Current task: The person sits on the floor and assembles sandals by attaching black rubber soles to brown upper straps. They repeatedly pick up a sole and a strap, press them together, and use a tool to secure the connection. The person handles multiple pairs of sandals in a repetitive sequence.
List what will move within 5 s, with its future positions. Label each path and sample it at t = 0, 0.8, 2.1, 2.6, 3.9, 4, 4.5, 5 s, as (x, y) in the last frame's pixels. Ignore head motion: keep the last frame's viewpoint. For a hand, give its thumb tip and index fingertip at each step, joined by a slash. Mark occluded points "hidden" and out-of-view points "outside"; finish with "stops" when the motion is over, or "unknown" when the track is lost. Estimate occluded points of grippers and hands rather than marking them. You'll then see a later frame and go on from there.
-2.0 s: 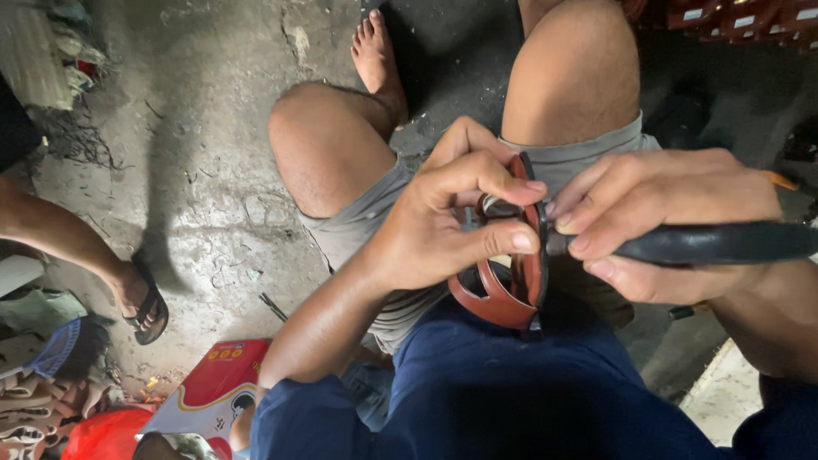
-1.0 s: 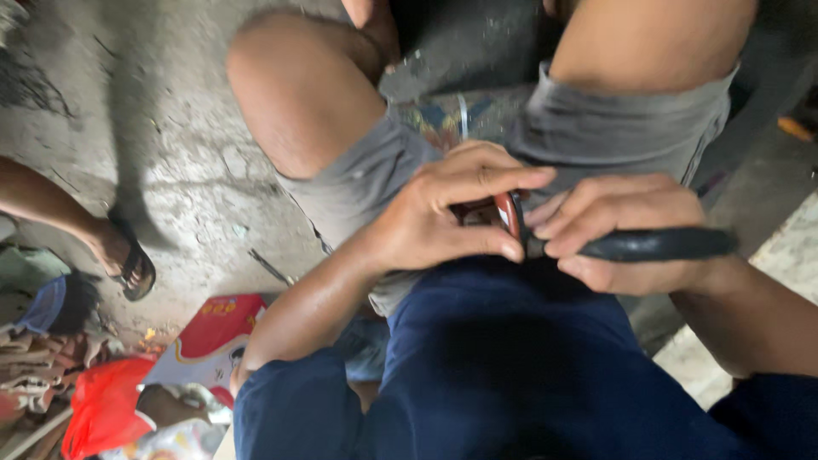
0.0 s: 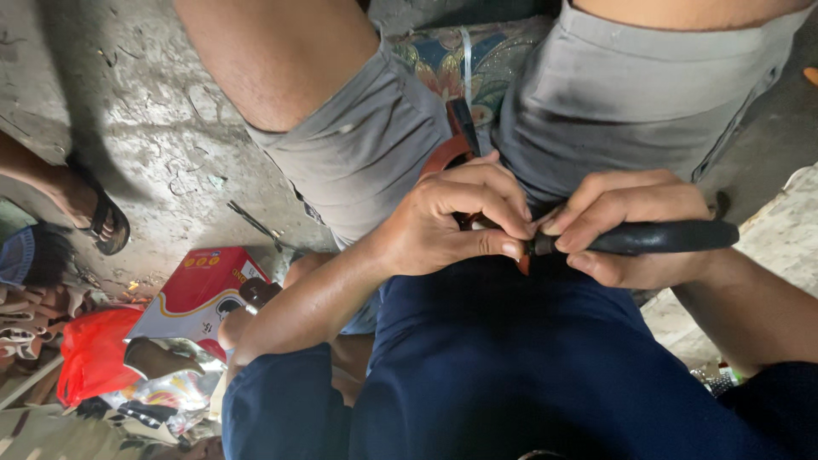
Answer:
brown strappy sandal with black sole: (486, 185) (491, 179) (539, 115) (539, 143) (538, 169) (536, 168) (549, 173) (550, 182)
black-handled hammer: (633, 238) (619, 225) (667, 216) (658, 237) (631, 191) (625, 194) (642, 191) (661, 173)
left hand: (514, 255)/(516, 241) (511, 247)/(524, 150) (542, 158)/(446, 15) (531, 236)/(547, 109) (520, 190)/outside (523, 195)/(527, 25) (532, 198)/(546, 47) (532, 183)/(553, 66)
right hand: (563, 255)/(568, 243) (564, 253)/(560, 240) (605, 196)/(650, 163) (604, 251)/(606, 236) (581, 221)/(579, 208) (581, 222)/(581, 210) (597, 223)/(593, 206) (607, 201)/(604, 185)

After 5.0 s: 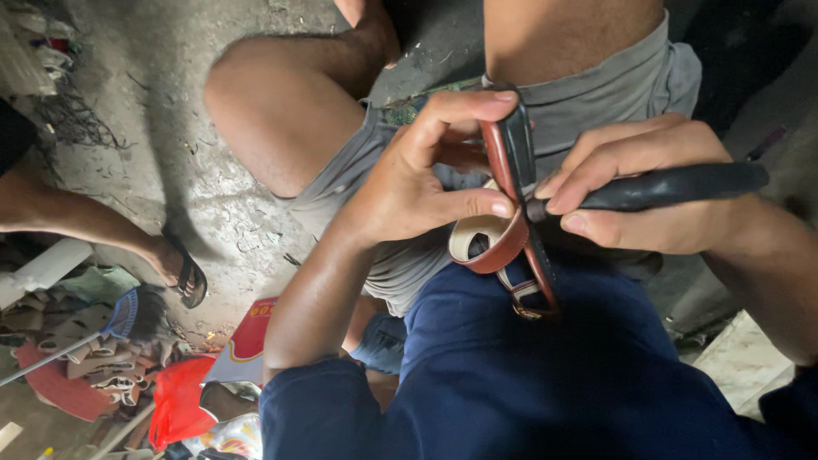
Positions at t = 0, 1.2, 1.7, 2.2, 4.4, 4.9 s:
brown strappy sandal with black sole: (514, 211) (780, 48) (637, 26) outside hidden hidden
black-handled hammer: (642, 190) (592, 198) stops
left hand: (502, 213)/(494, 117) outside (518, 204)/(523, 164) (239, 29)/(211, 7) unknown
right hand: (572, 222)/(566, 209) (762, 114)/(737, 92) (626, 88)/(635, 88) (621, 11)/outside unknown

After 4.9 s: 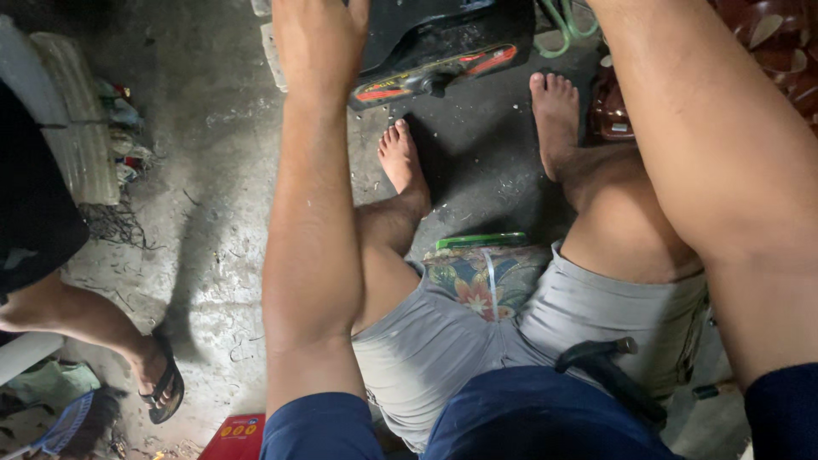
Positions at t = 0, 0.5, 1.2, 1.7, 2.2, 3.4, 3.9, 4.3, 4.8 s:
black rubber sole: hidden hidden hidden (599, 230) (648, 260) stops

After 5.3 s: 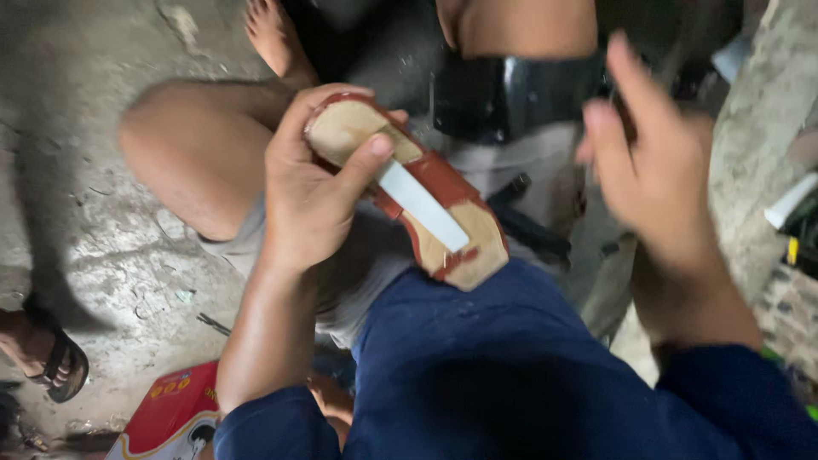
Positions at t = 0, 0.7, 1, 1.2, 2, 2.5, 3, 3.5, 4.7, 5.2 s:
black rubber sole: (514, 100) (648, 165) (514, 223) (493, 222) (488, 236) (464, 244) (439, 222) (546, 191) (509, 207) (526, 215)
brown sandal upper with gold buckle: (409, 189) (431, 176) (416, 175) (417, 181) (435, 237) (440, 196) (444, 162) (523, 150) (493, 174) (505, 191)
left hand: (382, 136)/(358, 94) (370, 142)/(387, 79) (355, 173)/(397, 87) (370, 191)/(413, 100) (441, 216)/(422, 128) (423, 226)/(415, 150) (316, 201)/(312, 131) (451, 278)/(420, 199) (470, 203)/(481, 159) (498, 238)/(502, 198)
right hand: (584, 122)/(586, 82) (643, 160)/(637, 117) (517, 186)/(505, 149) (498, 191)/(491, 147) (482, 205)/(468, 156) (465, 222)/(453, 175) (500, 275)/(490, 224) (588, 166)/(600, 144) (552, 181)/(554, 158) (544, 218)/(548, 189)

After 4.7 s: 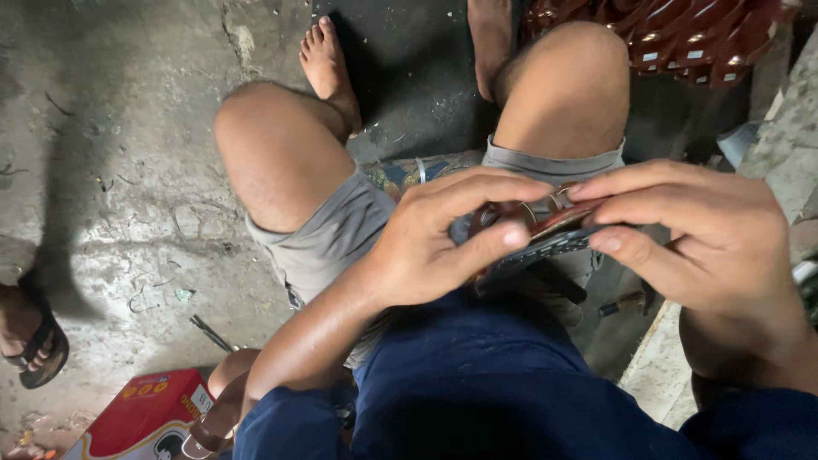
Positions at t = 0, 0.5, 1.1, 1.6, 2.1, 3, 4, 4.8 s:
black rubber sole: (543, 252) (566, 260) (531, 240) (497, 214) (511, 211) (534, 182) (549, 170) (625, 185)
brown sandal upper with gold buckle: (543, 220) (552, 236) (539, 201) (527, 186) (492, 255) (570, 202) (540, 183) hidden
left hand: (520, 242)/(534, 205) (543, 276)/(550, 242) (505, 226)/(509, 202) (512, 147)/(491, 151) (379, 132)/(382, 93) (564, 208)/(570, 181) (543, 187)/(537, 166) (555, 277)/(549, 214)
right hand: (596, 233)/(600, 214) (584, 265)/(591, 239) (593, 212)/(598, 197) (535, 208)/(539, 194) (557, 242)/(586, 199) (572, 215)/(587, 178) (602, 203)/(597, 166) (586, 291)/(599, 223)

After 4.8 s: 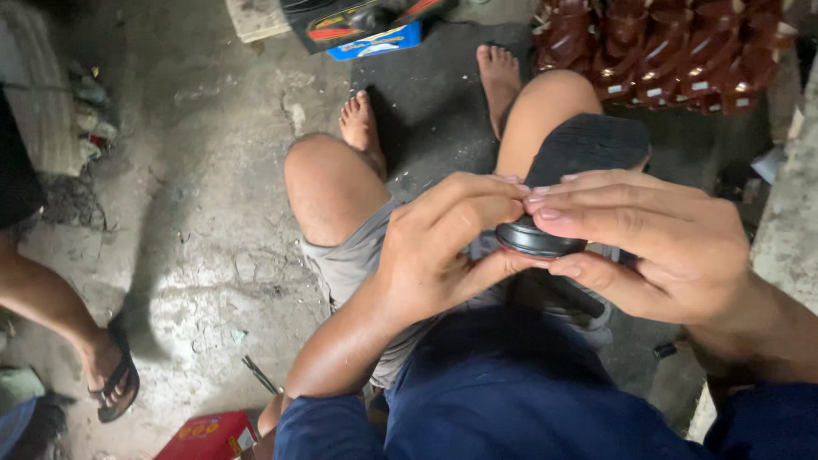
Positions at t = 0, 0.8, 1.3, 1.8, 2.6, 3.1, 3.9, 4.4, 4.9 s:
black-handled hammer: (562, 294) (562, 294) (562, 294) (562, 294) (562, 294) (562, 294) (562, 294) (585, 276) (581, 274)
black rubber sole: (569, 179) (522, 171) (521, 169) hidden hidden hidden (498, 228) (501, 238) (504, 235)
brown sandal upper with gold buckle: hidden (534, 185) (538, 184) (420, 171) (456, 211) (456, 213) (482, 230) (483, 234) (487, 234)
left hand: (532, 262)/(513, 205) (493, 232)/(468, 185) (473, 227)/(466, 201) (452, 224)/(451, 183) (461, 214)/(452, 189) (412, 201)/(437, 161) (489, 261)/(450, 157) (497, 284)/(486, 195) (505, 285)/(487, 194)
right hand: (554, 269)/(551, 209) (508, 209)/(507, 185) (505, 220)/(510, 199) (500, 214)/(492, 184) (466, 241)/(465, 221) (489, 241)/(483, 219) (539, 297)/(521, 253) (577, 288)/(579, 241) (539, 285)/(537, 272)

